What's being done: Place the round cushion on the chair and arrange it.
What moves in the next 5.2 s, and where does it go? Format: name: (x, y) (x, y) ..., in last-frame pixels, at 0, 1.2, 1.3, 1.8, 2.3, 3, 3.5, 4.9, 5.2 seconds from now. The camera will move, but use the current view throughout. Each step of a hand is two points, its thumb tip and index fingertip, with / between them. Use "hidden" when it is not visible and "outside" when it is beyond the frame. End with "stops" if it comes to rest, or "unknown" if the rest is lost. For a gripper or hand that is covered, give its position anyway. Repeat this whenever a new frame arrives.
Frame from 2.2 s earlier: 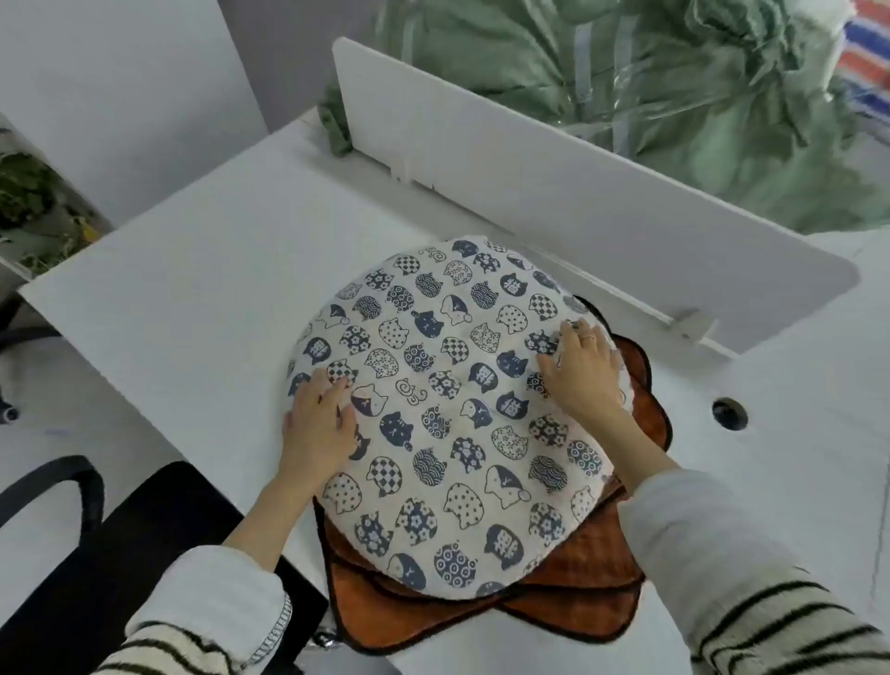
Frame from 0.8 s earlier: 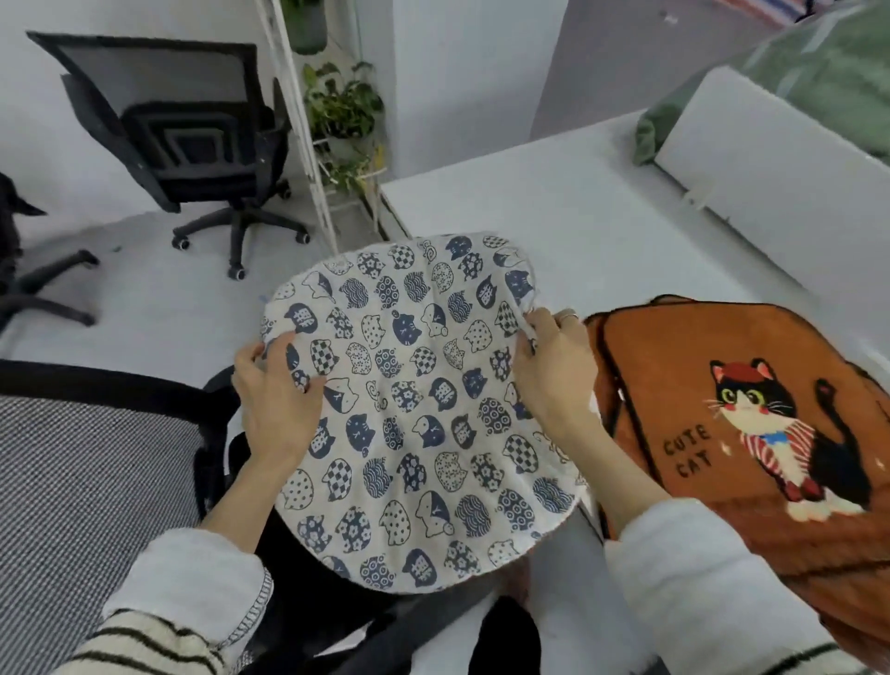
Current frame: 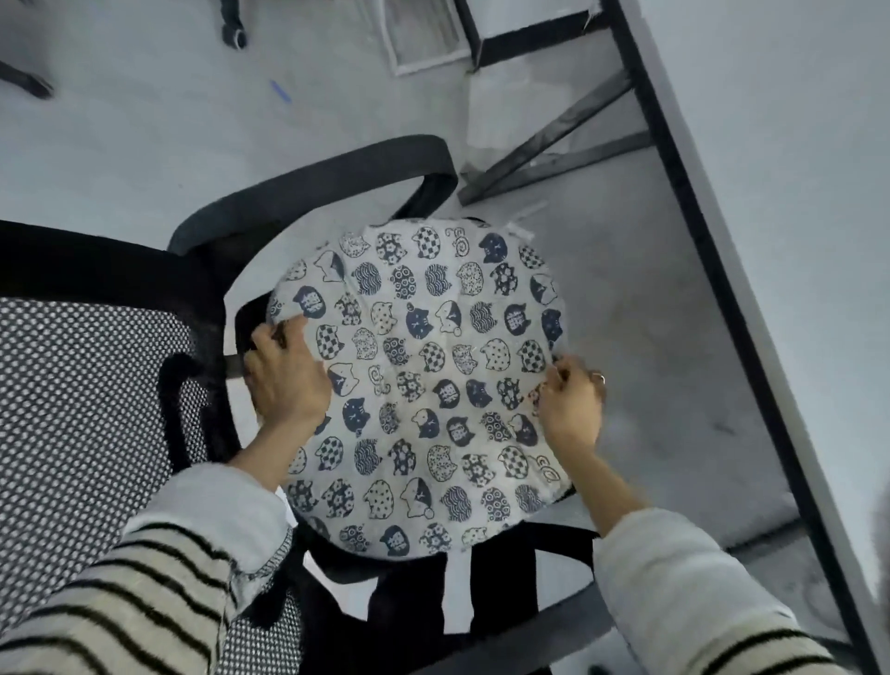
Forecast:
round white cushion with blue cat pattern: (414, 385) (414, 392) (414, 389) (415, 385) (418, 376) (417, 373) (419, 379) (421, 385) (430, 362)
left hand: (315, 364)/(300, 322) (434, 272)/(424, 235) (425, 279)/(408, 238) (362, 305)/(334, 268) (430, 368)/(419, 332) (367, 398)/(330, 370) (418, 430)/(391, 397) (472, 507)/(407, 459) (475, 543)/(464, 510)
right hand: (557, 374)/(554, 365) (455, 275)/(466, 236) (462, 290)/(473, 248) (489, 327)/(502, 287) (442, 375)/(441, 338) (485, 393)/(497, 343) (465, 431)/(461, 386) (515, 485)/(488, 441) (547, 533)/(540, 480)

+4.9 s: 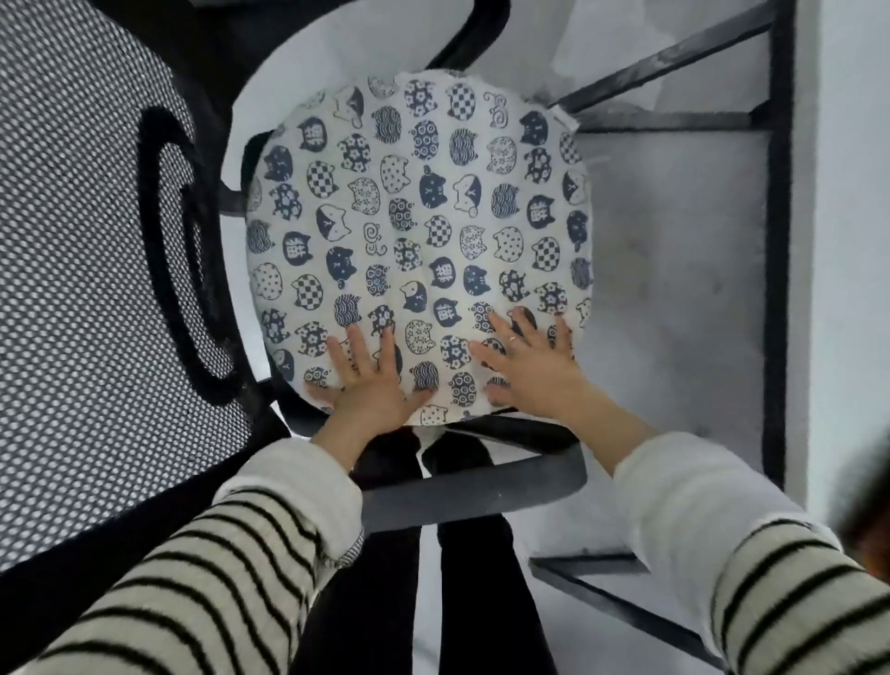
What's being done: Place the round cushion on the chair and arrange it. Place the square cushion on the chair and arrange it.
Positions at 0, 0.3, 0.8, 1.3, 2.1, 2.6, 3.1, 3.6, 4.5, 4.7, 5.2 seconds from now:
round white cushion with blue cat pattern: (420, 248) (436, 227) (436, 227) (436, 227) (436, 227) hidden hidden hidden hidden hidden hidden
left hand: (432, 390)/(384, 326) (423, 396)/(423, 372) (743, 387)/(741, 353) outside outside outside outside outside outside outside outside
right hand: (481, 382)/(469, 334) (498, 408)/(508, 367) outside outside outside unknown

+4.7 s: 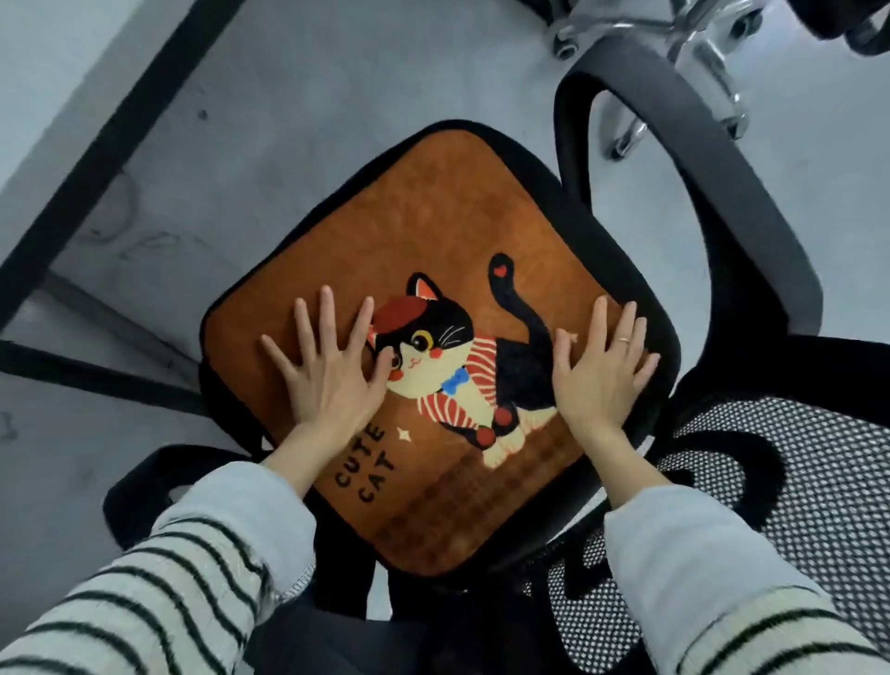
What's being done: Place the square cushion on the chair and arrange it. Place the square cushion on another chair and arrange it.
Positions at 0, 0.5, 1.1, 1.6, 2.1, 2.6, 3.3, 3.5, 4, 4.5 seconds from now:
square brown Cute Cat cushion: (428, 355) (433, 345) (443, 328) (438, 330) (433, 332) (437, 340) (436, 348) (433, 350) (300, 503) (300, 503)
left hand: (390, 349)/(367, 299) (398, 327)/(385, 270) (451, 205)/(461, 153) (442, 214)/(453, 169) (397, 339)/(396, 294) (396, 412)/(347, 381) (455, 521)/(403, 441) (451, 523)/(405, 441) (344, 520)/(350, 460) unknown
right hand: (564, 336)/(601, 307) (518, 297)/(550, 256) (481, 243)/(497, 202) (469, 248)/(482, 209) (430, 344)/(446, 307) (486, 405)/(517, 379) (462, 519)/(469, 429) (464, 519)/(466, 430) (432, 517)/(446, 435) unknown

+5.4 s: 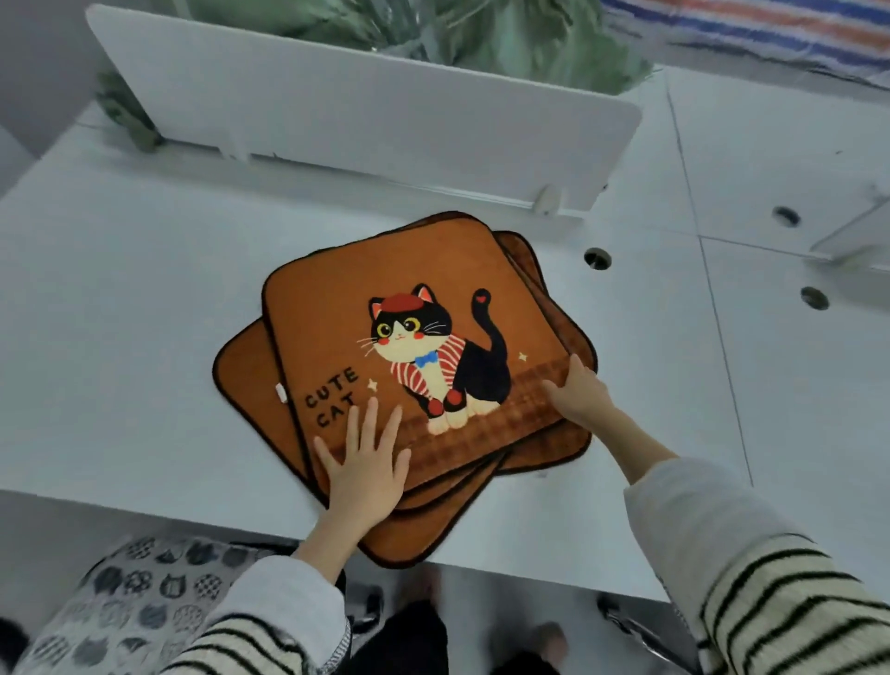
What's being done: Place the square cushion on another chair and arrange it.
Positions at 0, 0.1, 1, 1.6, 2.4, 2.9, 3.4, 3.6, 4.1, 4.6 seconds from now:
square brown Cute Cat cushion: (417, 355) (418, 350) (711, 464) hidden hidden hidden hidden outside outside outside
left hand: (406, 443)/(398, 404) (392, 435)/(385, 398) (532, 333)/(538, 292) unknown
right hand: (540, 381)/(575, 358) (548, 374)/(578, 355) (829, 458)/(791, 437) unknown

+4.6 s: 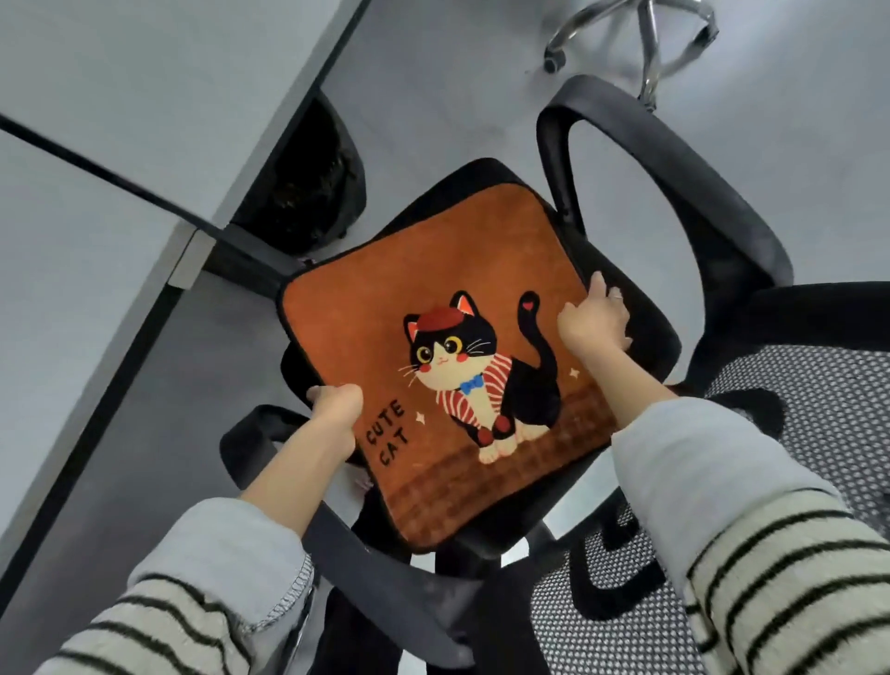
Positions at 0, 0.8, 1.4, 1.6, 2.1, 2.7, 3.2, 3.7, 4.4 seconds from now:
square brown Cute Cat cushion: (456, 362) (456, 358) (455, 353) (456, 354) (465, 362) (464, 364) (463, 360) (461, 360) (432, 380)
left hand: (352, 397)/(333, 388) (377, 281)/(345, 252) (426, 292)/(421, 253) (419, 298)/(412, 260) (416, 365)/(386, 332) (441, 401)/(411, 371) (467, 421)/(467, 374) (460, 514)/(499, 461) (428, 454)/(427, 402)
right hand: (575, 304)/(601, 273) (473, 227)/(491, 191) (452, 251)/(449, 220) (443, 255)/(437, 224) (494, 311)/(503, 279) (475, 374)/(480, 339) (526, 363)/(541, 327) (540, 367)/(573, 341) (490, 466)/(509, 411)

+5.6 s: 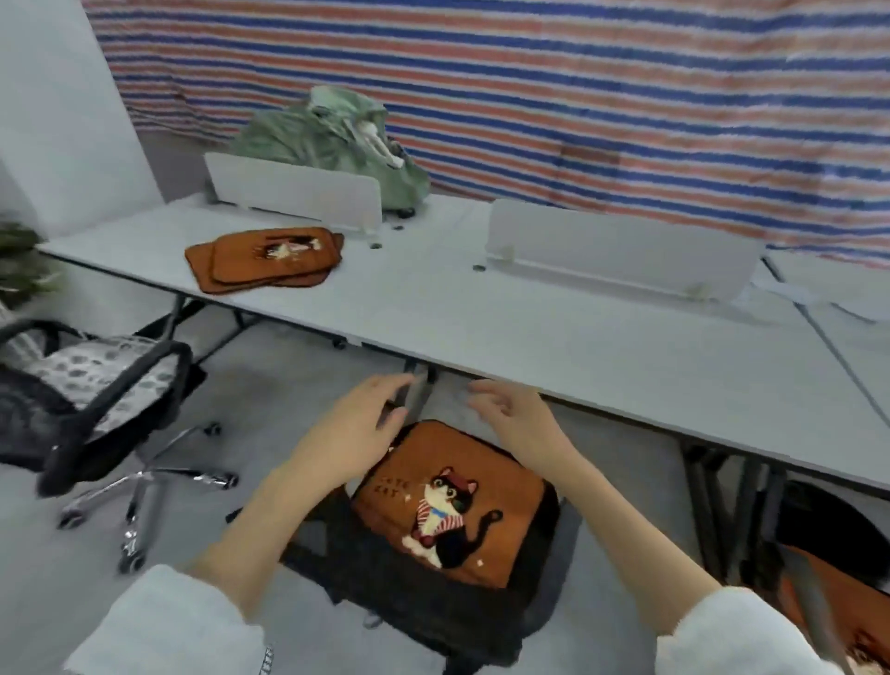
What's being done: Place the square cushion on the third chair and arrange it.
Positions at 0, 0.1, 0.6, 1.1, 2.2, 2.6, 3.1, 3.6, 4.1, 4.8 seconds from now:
square brown Cute Cat cushion: (275, 252) (275, 252) (275, 252) (275, 252) (269, 255) (265, 238) (281, 219) (375, 280) outside hidden
left hand: (407, 405)/(415, 369) (315, 400)/(321, 364) (144, 323)/(155, 301) (125, 288)/(136, 278) (219, 255)/(209, 255) (223, 232)/(226, 235) (248, 204)/(257, 204) (351, 228)/(366, 224) (847, 472)/outside unknown
right hand: (475, 398)/(464, 385) (387, 396)/(380, 385) (230, 311)/(236, 307) (219, 267)/(223, 270) (322, 253)/(337, 252) (308, 227)/(314, 238) (317, 214)/(322, 215) (409, 311)/(413, 301) unknown

